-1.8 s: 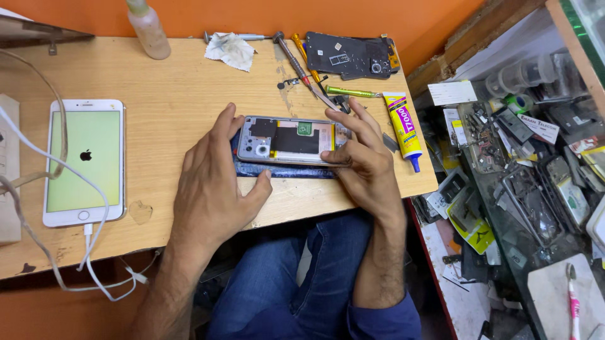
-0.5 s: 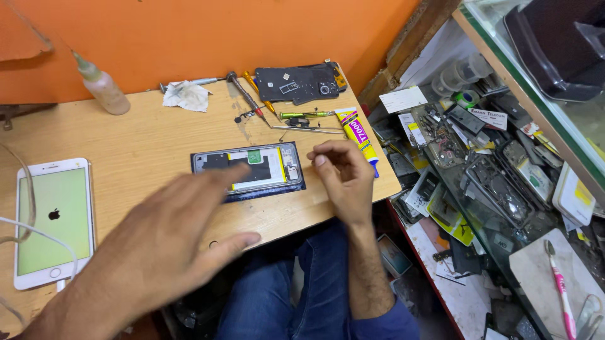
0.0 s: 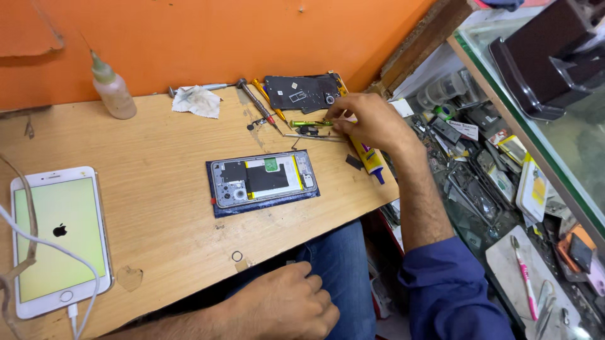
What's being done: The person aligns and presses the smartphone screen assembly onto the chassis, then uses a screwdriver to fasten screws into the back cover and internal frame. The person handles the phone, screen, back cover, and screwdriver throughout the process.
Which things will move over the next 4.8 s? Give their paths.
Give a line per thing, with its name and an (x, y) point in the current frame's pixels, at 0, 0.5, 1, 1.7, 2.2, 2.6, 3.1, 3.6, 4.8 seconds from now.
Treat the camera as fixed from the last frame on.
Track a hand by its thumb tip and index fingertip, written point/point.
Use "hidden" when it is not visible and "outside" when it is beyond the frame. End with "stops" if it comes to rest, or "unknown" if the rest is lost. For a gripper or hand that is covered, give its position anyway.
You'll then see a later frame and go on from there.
opened smartphone with exposed battery: (263, 178) (263, 178) (263, 178) (263, 178) (263, 178) (260, 181) (239, 195) (222, 201) (252, 223)
dark blue rectangular pad: (263, 183) (263, 183) (263, 183) (263, 183) (263, 183) (260, 186) (240, 198) (223, 205) (253, 225)
silver precision screwdriver: (201, 88) (201, 88) (188, 96) (344, 38) (365, 70) (353, 83) (353, 89) (331, 89) (292, 90)
black phone back cover: (302, 93) (302, 93) (302, 93) (302, 93) (302, 93) (302, 93) (299, 101) (290, 104) (285, 108)
left hand: (315, 321)/(305, 312) (288, 296)/(292, 278) (286, 298)/(294, 276) (276, 284)/(288, 267) (274, 229)/(264, 198) (264, 215)/(245, 154) (234, 234)/(213, 185) (216, 245)/(187, 195) (237, 250)/(221, 215)
right hand: (335, 125)/(331, 115) (321, 108)/(316, 102) (208, 98)/(196, 82) (340, 46)/(340, 33) (361, 73)/(369, 75) (340, 77)/(351, 75) (335, 96)/(341, 89) (307, 104)/(311, 81) (298, 126)/(289, 89)

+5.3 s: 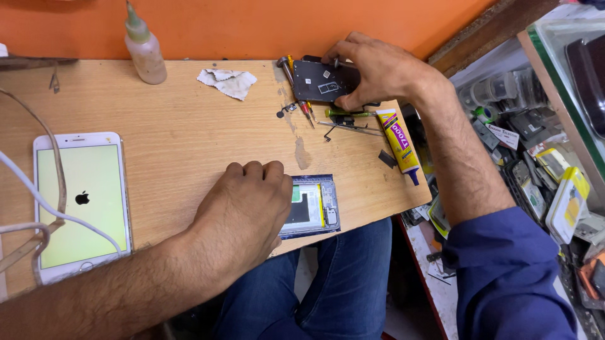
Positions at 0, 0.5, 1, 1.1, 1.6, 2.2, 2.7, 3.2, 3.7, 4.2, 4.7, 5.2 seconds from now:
opened smartphone with exposed battery: (283, 208) (302, 206) (310, 203) (309, 203) (301, 206) (278, 210) stops
dark blue rectangular pad: (283, 210) (302, 207) (310, 205) (310, 205) (300, 209) (278, 212) stops
silver precision screwdriver: (339, 64) (281, 97) (278, 108) (278, 110) (380, 204) (391, 187) (310, 102) (299, 108) (295, 107) (293, 107) (294, 123) (272, 155)
black phone back cover: (333, 83) (279, 123) (250, 146) stops
left hand: (266, 232)/(251, 195) (282, 234)/(269, 199) (281, 226)/(288, 175) (292, 227)/(293, 161) (244, 187)/(217, 149) (247, 239)/(199, 190) (198, 193)/(193, 192) (201, 193)/(197, 194) (211, 195)/(204, 195) (212, 196)/(204, 198) (229, 202)/(215, 192) (233, 202)/(220, 197)
right hand: (343, 105)/(330, 55) (296, 149)/(272, 92) (267, 170)/(240, 112) (272, 149)/(256, 94) (348, 213)/(360, 184) (365, 192)/(366, 162) (298, 120)/(310, 68) (285, 133)/(312, 65) (273, 139)/(266, 100) (287, 127)/(271, 97) (284, 143)/(289, 100) (261, 182)/(314, 112)

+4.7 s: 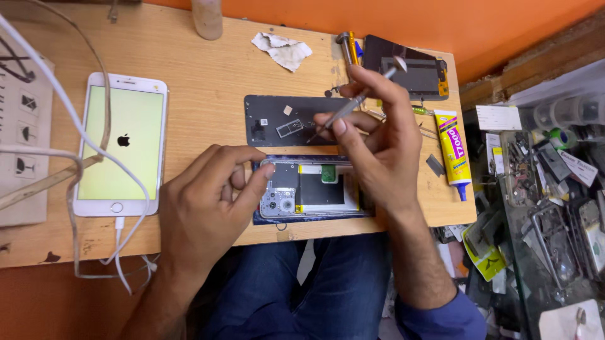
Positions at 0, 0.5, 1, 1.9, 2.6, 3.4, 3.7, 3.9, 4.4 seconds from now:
silver precision screwdriver: (355, 101) (324, 130) (317, 155) (303, 142) (306, 143) (338, 74) (326, 75) (332, 77) (312, 126)
left hand: (268, 169)/(257, 155) (272, 170)/(262, 161) (282, 180)/(265, 163) (265, 178)/(268, 164) (271, 176)/(259, 162) (258, 163)/(248, 154) (256, 162)/(249, 157) (256, 161)/(247, 158) (267, 170)/(254, 159)
right hand: (338, 120)/(357, 74) (305, 156)/(382, 93) (302, 168)/(370, 131) (297, 154)/(315, 111) (291, 156)/(298, 113) (319, 98)/(371, 18) (307, 95)/(353, 27) (309, 99)/(366, 31) (285, 140)/(358, 78)

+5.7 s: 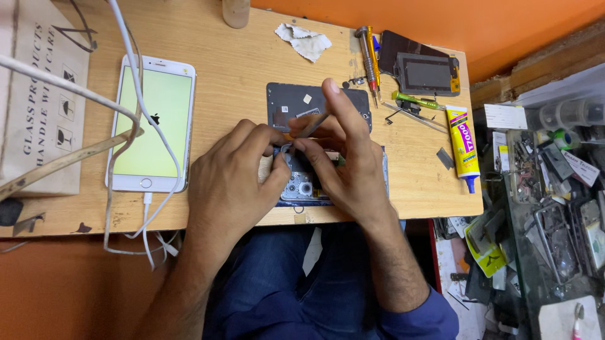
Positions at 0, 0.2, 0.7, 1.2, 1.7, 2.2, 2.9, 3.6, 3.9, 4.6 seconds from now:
silver precision screwdriver: (313, 126) (300, 130) (318, 121) (334, 120) (321, 116) (391, 62) (382, 66) (382, 68) (396, 65) (392, 74)
left hand: (282, 157)/(276, 142) (283, 158)/(276, 143) (284, 156)/(276, 145) (295, 141)/(290, 130) (299, 44)/(290, 37) (307, 68)/(298, 64) (314, 94)/(301, 86) (320, 108)/(308, 94) (328, 114)/(314, 99) (341, 112)/(322, 98)
right hand: (297, 143)/(328, 88) (292, 146)/(306, 96) (301, 130)/(317, 75) (308, 134)/(312, 89) (296, 130)/(297, 76) (355, 77)/outside (363, 84)/(415, 18) (362, 86)/(415, 17) (372, 81)/(441, 16) (363, 90)/(447, 23)

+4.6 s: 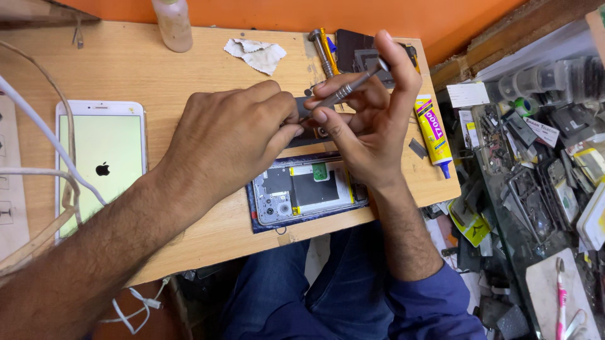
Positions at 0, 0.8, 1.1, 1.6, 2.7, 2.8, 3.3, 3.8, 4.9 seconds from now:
silver precision screwdriver: (343, 92) (339, 157) (321, 171) (300, 174) (298, 177) (296, 175) (324, 94) (345, 94) (345, 100)
left hand: (300, 135)/(279, 124) (279, 178)/(272, 150) (275, 191)/(266, 156) (275, 191)/(270, 158) (276, 196)/(268, 154) (272, 185)/(264, 151) (239, 110)/(237, 97) (292, 144)/(276, 123) (294, 134)/(272, 122)
right hand: (318, 110)/(386, 37) (319, 168)/(383, 118) (308, 184)/(352, 138) (299, 187)/(316, 156) (293, 189)/(300, 156) (296, 193)/(307, 146) (303, 114)/(343, 52) (322, 103)/(393, 41) (320, 105)/(396, 53)

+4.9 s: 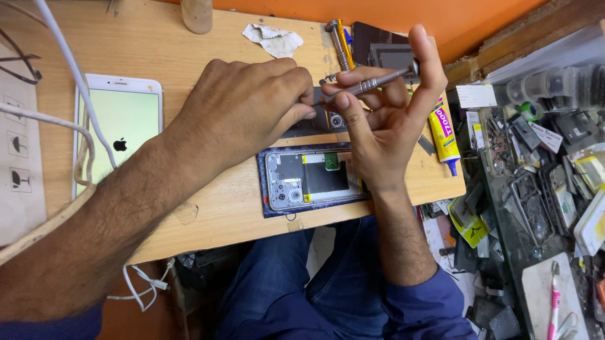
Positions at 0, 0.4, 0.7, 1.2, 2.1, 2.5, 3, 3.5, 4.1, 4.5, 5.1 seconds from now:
silver precision screwdriver: (366, 86) (356, 90) (385, 91) (347, 181) (327, 189) (321, 183) (320, 183) (333, 173) (404, 85) (400, 90) (398, 89)
left hand: (312, 119)/(290, 105) (309, 118)/(290, 97) (301, 132)/(283, 101) (276, 136)/(268, 139) (285, 104)/(273, 86) (270, 103)/(272, 94) (270, 105)/(262, 105) (283, 104)/(269, 83) (316, 103)/(312, 91) (329, 107)/(310, 89) (326, 101)/(307, 89)
right hand: (340, 90)/(422, 40) (332, 98)/(405, 49) (359, 98)/(458, 61) (328, 189)/(391, 155) (315, 197)/(340, 171) (315, 197)/(336, 164) (316, 194)/(328, 161) (319, 187)/(356, 134) (369, 94)/(505, 67) (366, 94)/(498, 82) (363, 92)/(496, 85)

